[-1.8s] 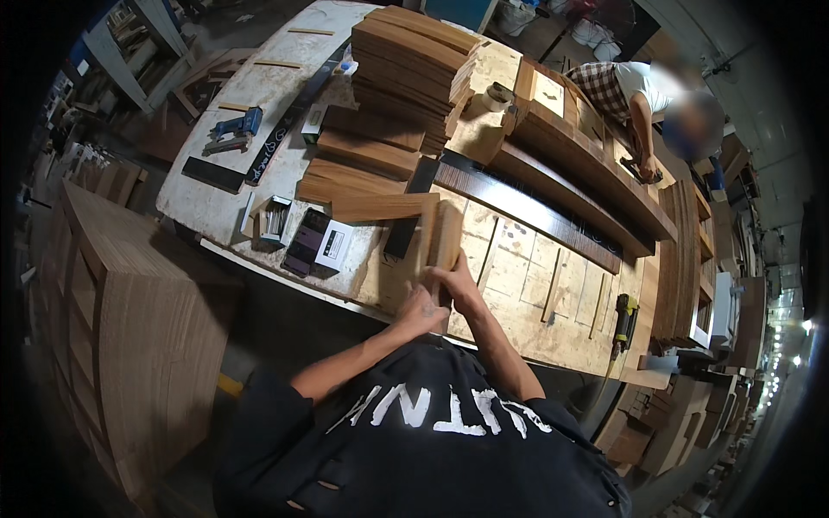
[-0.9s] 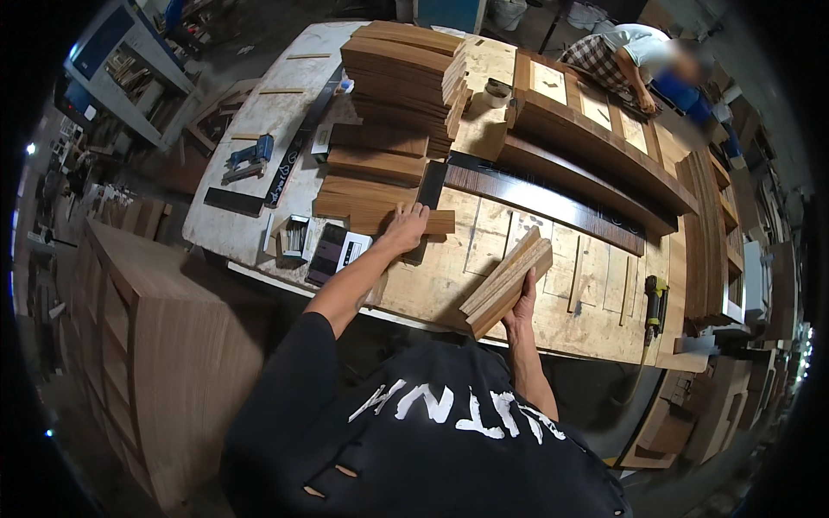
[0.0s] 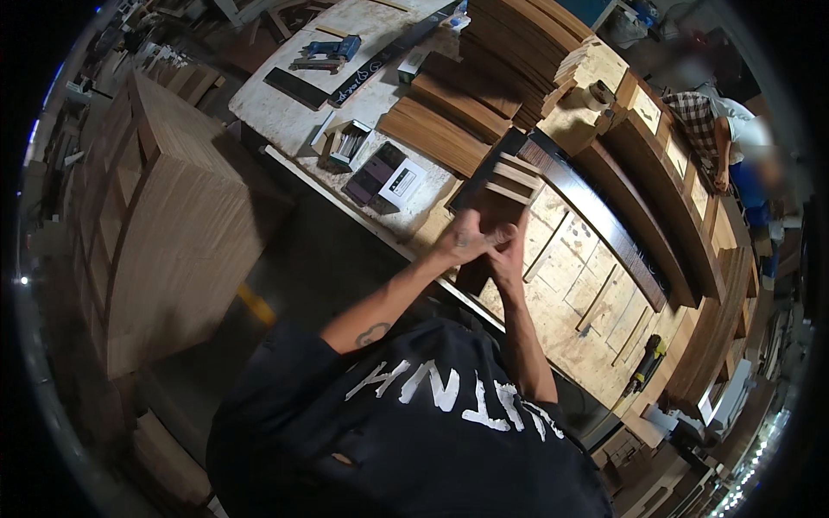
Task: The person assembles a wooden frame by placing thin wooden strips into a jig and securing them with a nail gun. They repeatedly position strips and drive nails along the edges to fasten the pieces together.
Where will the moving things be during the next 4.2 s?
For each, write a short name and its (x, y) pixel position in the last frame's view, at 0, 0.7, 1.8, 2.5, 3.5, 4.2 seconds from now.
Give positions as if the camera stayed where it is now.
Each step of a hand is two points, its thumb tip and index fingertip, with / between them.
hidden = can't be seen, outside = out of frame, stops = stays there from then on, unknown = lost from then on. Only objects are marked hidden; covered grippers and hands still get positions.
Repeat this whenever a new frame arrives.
short wooden strip: hidden hidden hidden (537, 252) (508, 198) (496, 196)
short wooden strip: (503, 214) (414, 213) (401, 231) (550, 280) (549, 320) (571, 310)
left hand: (517, 234)/(503, 208) (425, 253)/(407, 193) (420, 266)/(414, 210) (532, 271)/(532, 269) (494, 223)/(493, 192) (532, 243)/(525, 216)
right hand: (475, 236)/(523, 200) (402, 242)/(440, 187) (413, 259)/(441, 207) (547, 294)/(531, 273) (542, 326)/(538, 310) (557, 305)/(551, 297)

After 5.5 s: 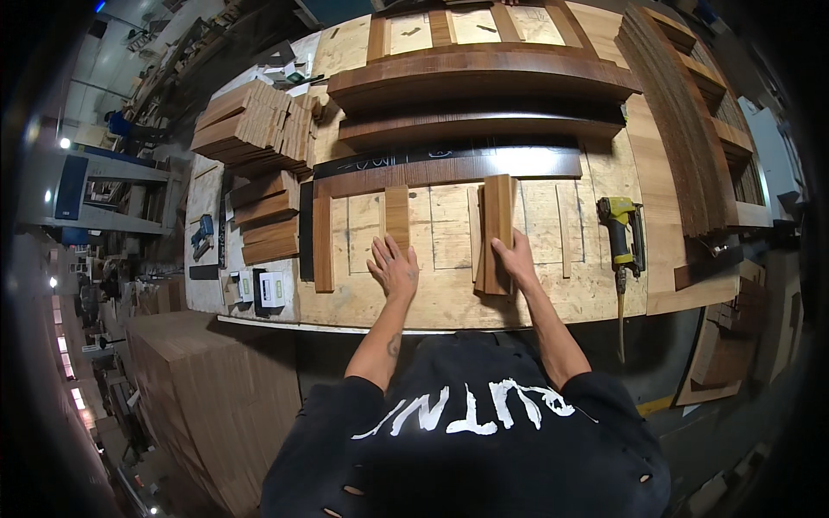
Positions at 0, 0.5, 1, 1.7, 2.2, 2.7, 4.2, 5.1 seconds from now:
short wooden strip: hidden (486, 204) (492, 232) stops
short wooden strip: (497, 233) (543, 230) (585, 228) (578, 239) (578, 239) (580, 234) (575, 227) (569, 226)
short wooden strip: hidden hidden hidden (459, 240) (423, 228) (359, 225) (249, 259) (249, 259)
left hand: (410, 250)/(385, 236) (412, 249)/(388, 235) (410, 249)/(387, 232) (461, 256)/(459, 250) (433, 251)/(397, 235) (365, 233)/(349, 236) (415, 290)/(415, 284) (571, 233)/(550, 203)
right hand: (493, 243)/(499, 230) (479, 237)/(504, 199) (576, 247)/(603, 219) (481, 284)/(488, 245) (546, 254)/(556, 237) (569, 273)/(576, 261) (568, 243)/(578, 234) (574, 202)/(575, 189)

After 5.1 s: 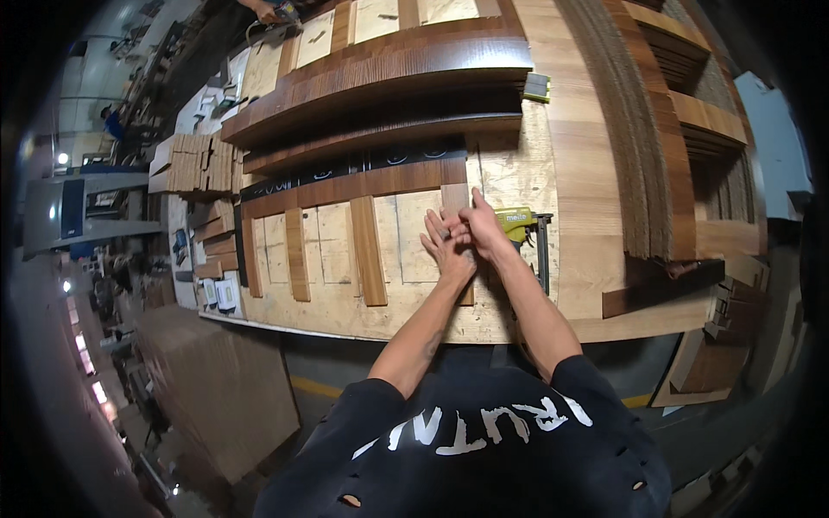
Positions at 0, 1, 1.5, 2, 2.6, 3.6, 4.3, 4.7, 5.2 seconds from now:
yellow pneumatic nail gun: (522, 237) (525, 239) (519, 184) (506, 190) (507, 189) (500, 209) (471, 204) (400, 191) (409, 194)
left hand: (474, 241)/(446, 210) (478, 228)/(448, 210) (480, 239)/(466, 209) (481, 235)/(466, 209) (480, 236)/(467, 210) (467, 239)/(444, 213) (389, 223)/(355, 218) (390, 230)/(362, 218) (393, 237)/(372, 220)
right hand: (461, 213)/(476, 192) (511, 269)/(532, 229) (502, 194)/(511, 198) (493, 208)/(503, 202) (495, 208)/(501, 198) (494, 224)/(502, 215) (463, 222)/(473, 215) (389, 209)/(402, 202) (394, 211)/(407, 203)

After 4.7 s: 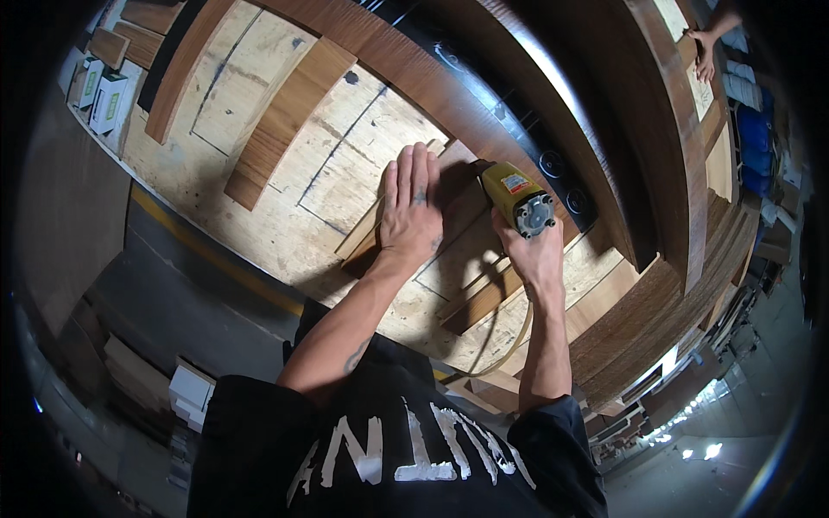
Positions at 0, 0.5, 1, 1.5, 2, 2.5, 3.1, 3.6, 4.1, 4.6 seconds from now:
yellow pneumatic nail gun: (516, 198) (518, 207) (510, 185) (496, 186) (500, 203) (402, 97) (412, 106) (412, 96) (396, 79) (367, 117)
left hand: (443, 198)/(428, 153) (438, 207)/(433, 162) (441, 202)/(433, 157) (442, 185)/(425, 141) (322, 132)/(285, 89) (327, 157)/(297, 107) (328, 161)/(296, 109) (329, 154)/(296, 106) (332, 158)/(300, 110) (334, 143)/(299, 96)
right hand: (498, 218)/(509, 216) (496, 222)/(508, 217) (491, 204)/(506, 194) (482, 204)/(491, 198) (483, 215)/(492, 202) (375, 125)/(389, 118) (384, 123)/(413, 123) (382, 124)/(406, 119) (364, 103)/(389, 95) (351, 150)/(378, 118)

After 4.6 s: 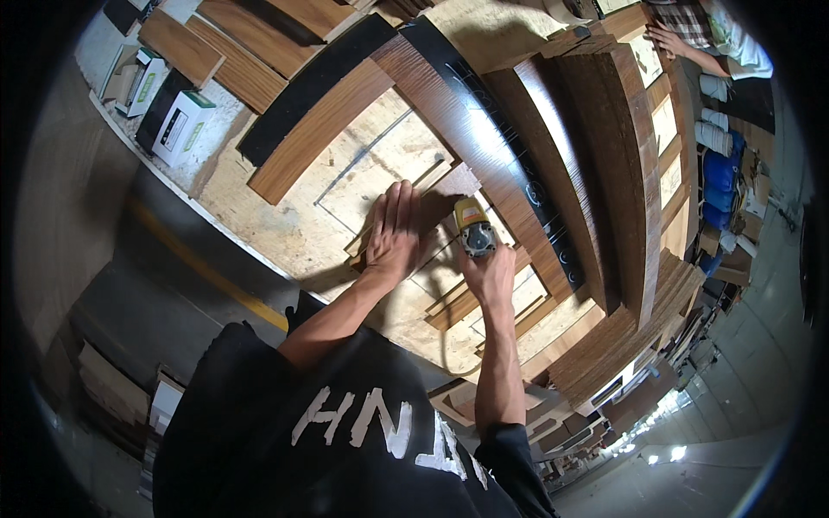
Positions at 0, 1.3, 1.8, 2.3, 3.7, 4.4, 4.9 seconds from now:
yellow pneumatic nail gun: (473, 227) (412, 89) (410, 90) (412, 88) (456, 311) (524, 361) (517, 358)
long brown wooden rail: (570, 168) (570, 168) (570, 168) (570, 168) (570, 168) (570, 168) (553, 163)
left hand: (430, 230)/(410, 189) (350, 149)/(346, 98) (350, 152)/(346, 101) unknown
right hand: (463, 250)/(477, 226) (400, 138)/(416, 125) (405, 136)/(416, 130) (404, 142)/(418, 128) (442, 317)/(448, 315) (508, 354)/(525, 355) (602, 294)/(612, 295)

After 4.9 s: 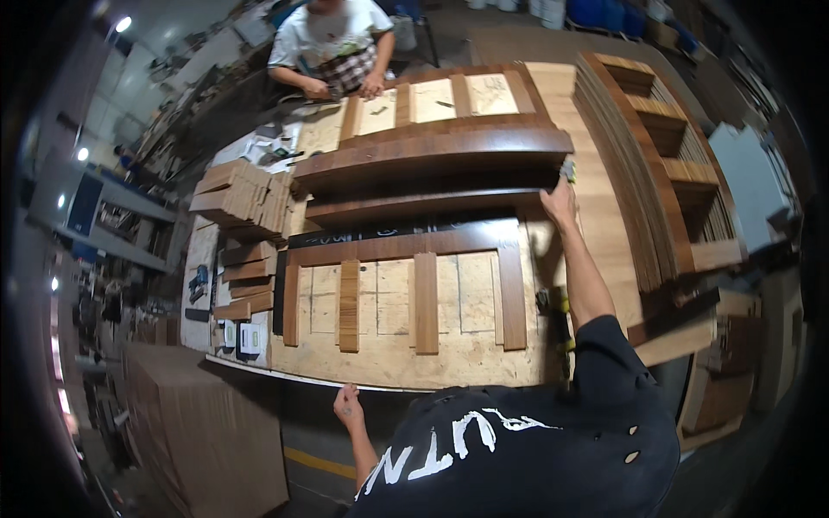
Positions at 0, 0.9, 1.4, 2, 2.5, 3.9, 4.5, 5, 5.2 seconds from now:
long brown wooden rail: (425, 201) (393, 331) (397, 363) (406, 356) (410, 351) (402, 357) (403, 361) stops
left hand: (345, 387)/(351, 385) (355, 357)/(375, 354) (360, 364)/(366, 371) (352, 361)/(361, 364) (356, 360)/(362, 370) (485, 372)/(483, 344) (489, 374)/(485, 345) (507, 374)/(505, 340) (507, 374)/(506, 342)
right hand: (543, 189)/(559, 175) (503, 366)/(509, 333) (482, 376)/(483, 349) (514, 364)/(539, 352) (524, 350)/(535, 339) (521, 356)/(522, 339) (529, 361)/(522, 342) stops

